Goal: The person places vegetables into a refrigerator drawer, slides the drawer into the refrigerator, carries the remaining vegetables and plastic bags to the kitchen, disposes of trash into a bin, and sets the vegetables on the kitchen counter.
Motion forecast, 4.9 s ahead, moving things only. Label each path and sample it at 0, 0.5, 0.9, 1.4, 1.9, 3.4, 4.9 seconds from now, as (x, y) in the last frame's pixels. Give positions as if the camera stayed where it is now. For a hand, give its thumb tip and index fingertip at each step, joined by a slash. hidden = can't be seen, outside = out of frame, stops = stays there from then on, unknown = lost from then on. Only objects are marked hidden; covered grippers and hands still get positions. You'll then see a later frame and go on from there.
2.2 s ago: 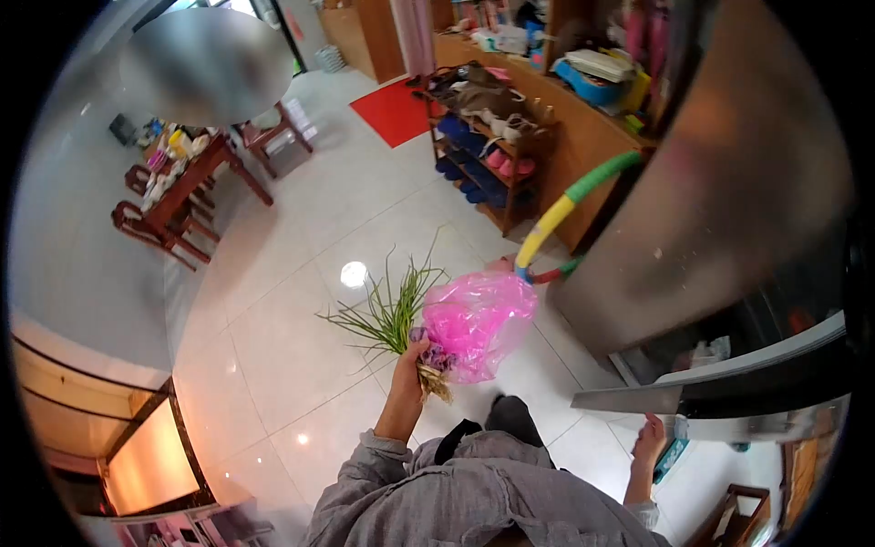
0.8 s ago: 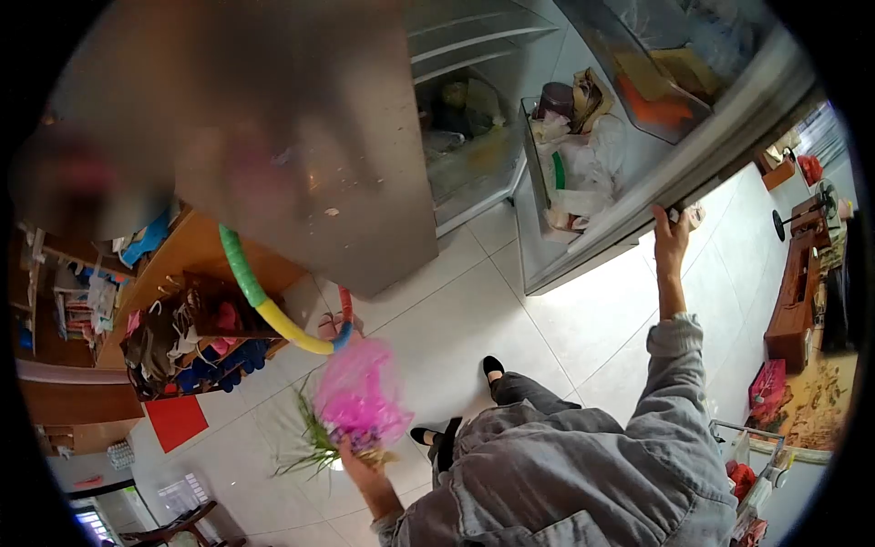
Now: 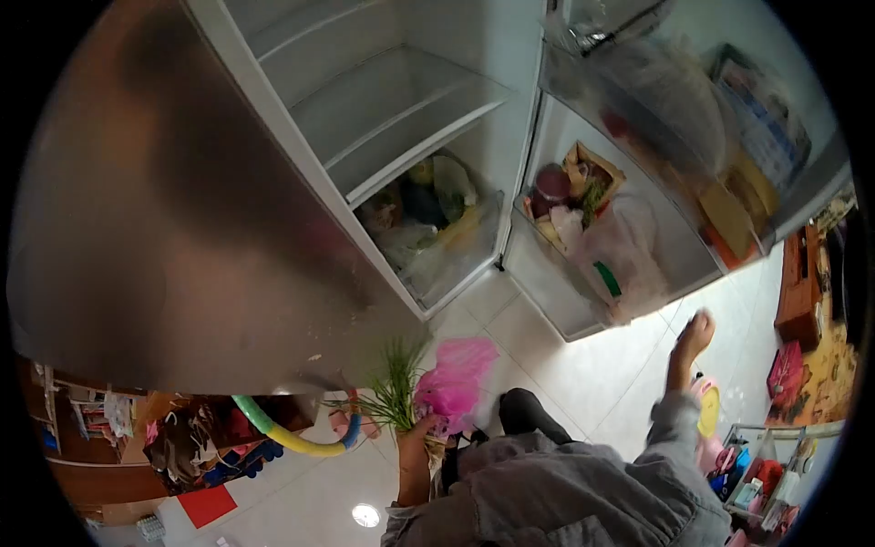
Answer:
bunch of green onions with shallots: (402, 403) (421, 278) (413, 279) (415, 320) (405, 305) outside outside
pink plastic bag: (455, 383) (471, 259) (463, 262) (462, 308) (453, 285) (376, 544) outside
glass refrigerator shelf with white trim: (403, 120) (398, 113) (395, 116) (399, 136) (392, 134) hidden hidden
left hand: (433, 417)/(429, 408) (458, 296)/(448, 288) (451, 290)/(439, 282) (445, 325)/(440, 323) (436, 307)/(431, 302) outside outside
right hand: (692, 312)/(688, 309) (435, 137)/(424, 149) (421, 140)/(414, 141) (429, 145)/(419, 145) (430, 149)/(419, 142) (339, 517)/(334, 521) (146, 516)/(147, 516)

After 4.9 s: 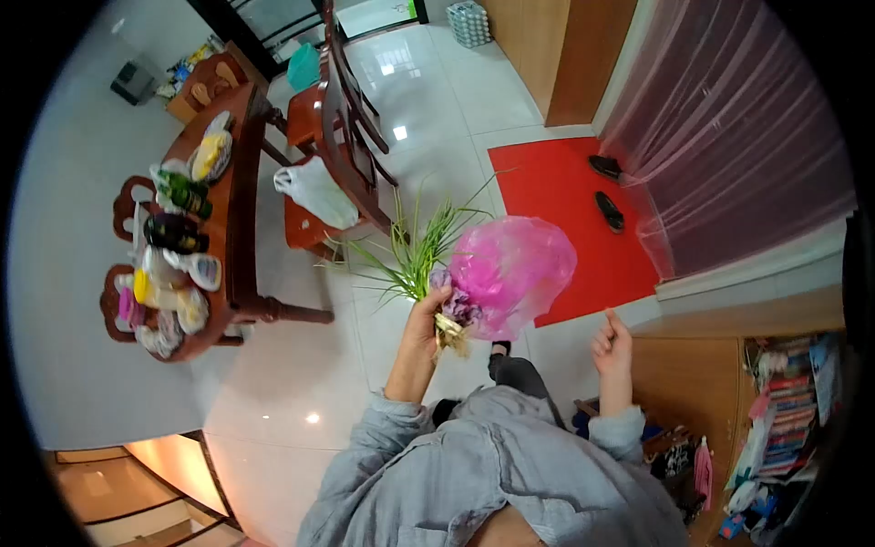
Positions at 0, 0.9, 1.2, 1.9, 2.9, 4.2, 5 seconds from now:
bunch of green onions with shallots: (424, 273) (410, 55) (373, 41) (372, 0) outside (296, 4) outside
pink plastic bag: (510, 273) (437, 5) outside outside outside outside outside
left hand: (444, 289)/(450, 279) (412, 12)/(417, 13) outside outside outside outside outside
right hand: (612, 319)/(608, 312) (531, 32)/(530, 33) outside outside outside outside outside

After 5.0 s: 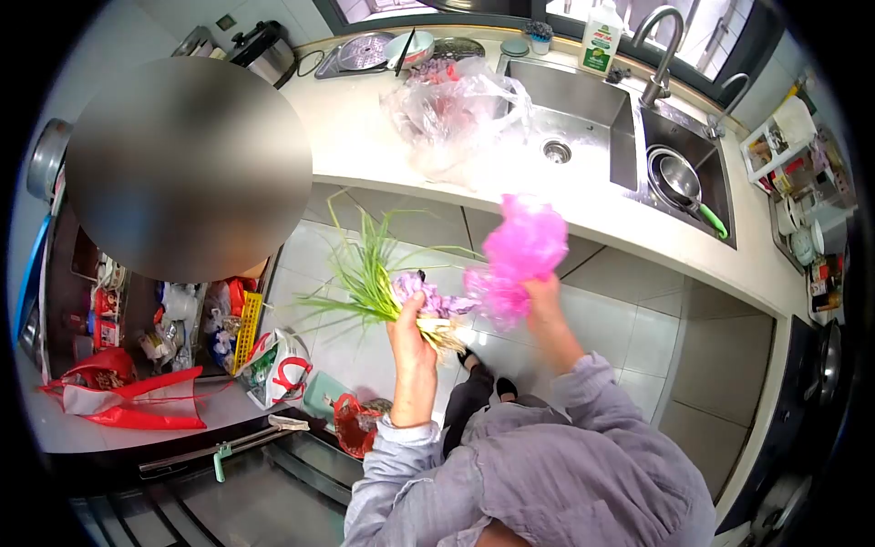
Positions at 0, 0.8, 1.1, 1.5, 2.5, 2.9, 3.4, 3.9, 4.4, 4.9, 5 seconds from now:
bunch of green onions with shallots: (383, 294) (365, 134) (358, 130) stops
pink plastic bag: (520, 256) (450, 131) (371, 174) (323, 262) (304, 457) (296, 467) (300, 465) (293, 419) (225, 376) (263, 389) (263, 389)
left hand: (420, 296)/(410, 282) (367, 117)/(349, 119) (313, 163)/(304, 161) (231, 285)/(235, 275) (255, 510)/(266, 516) (258, 503)/(262, 502) (276, 470)/(270, 477) (254, 443)/(252, 444) (308, 431)/(313, 432) (378, 443)/(380, 444) (401, 448)/(402, 450)
right hand: (515, 275)/(516, 259) (421, 121)/(422, 113) (373, 127)/(374, 119) (353, 196)/(349, 165) (254, 446)/(254, 443) (261, 464)/(253, 459) (267, 467)/(268, 465) (258, 425)/(258, 423) (223, 396)/(216, 386) (355, 419)/(353, 419) (368, 428)/(365, 427)

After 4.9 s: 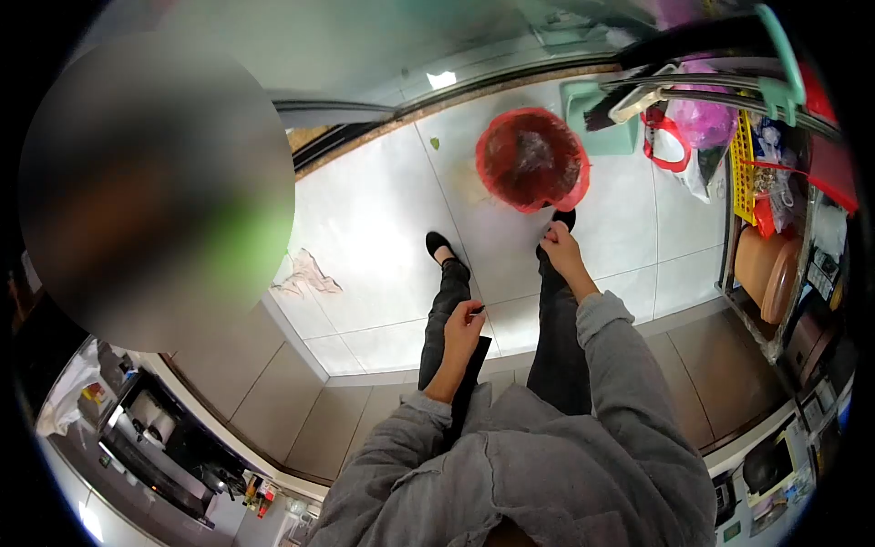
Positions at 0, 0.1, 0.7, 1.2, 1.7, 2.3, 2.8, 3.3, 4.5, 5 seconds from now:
left hand: (482, 315)/(479, 303) (448, 324)/(446, 313) (372, 311)/(370, 307) (370, 297)/(369, 293) (335, 339)/(333, 334) (389, 492)/(386, 491) (515, 543)/(527, 545) outside (590, 529)/(578, 535) (592, 528)/(597, 527)
right hand: (545, 239)/(549, 225) (519, 236)/(525, 221) (431, 177)/(430, 160) (434, 172)/(429, 160) (461, 189)/(464, 174) (355, 284)/(354, 278) (379, 255)/(381, 258) (400, 413)/(398, 404) (420, 426)/(417, 416) (420, 402)/(417, 393)

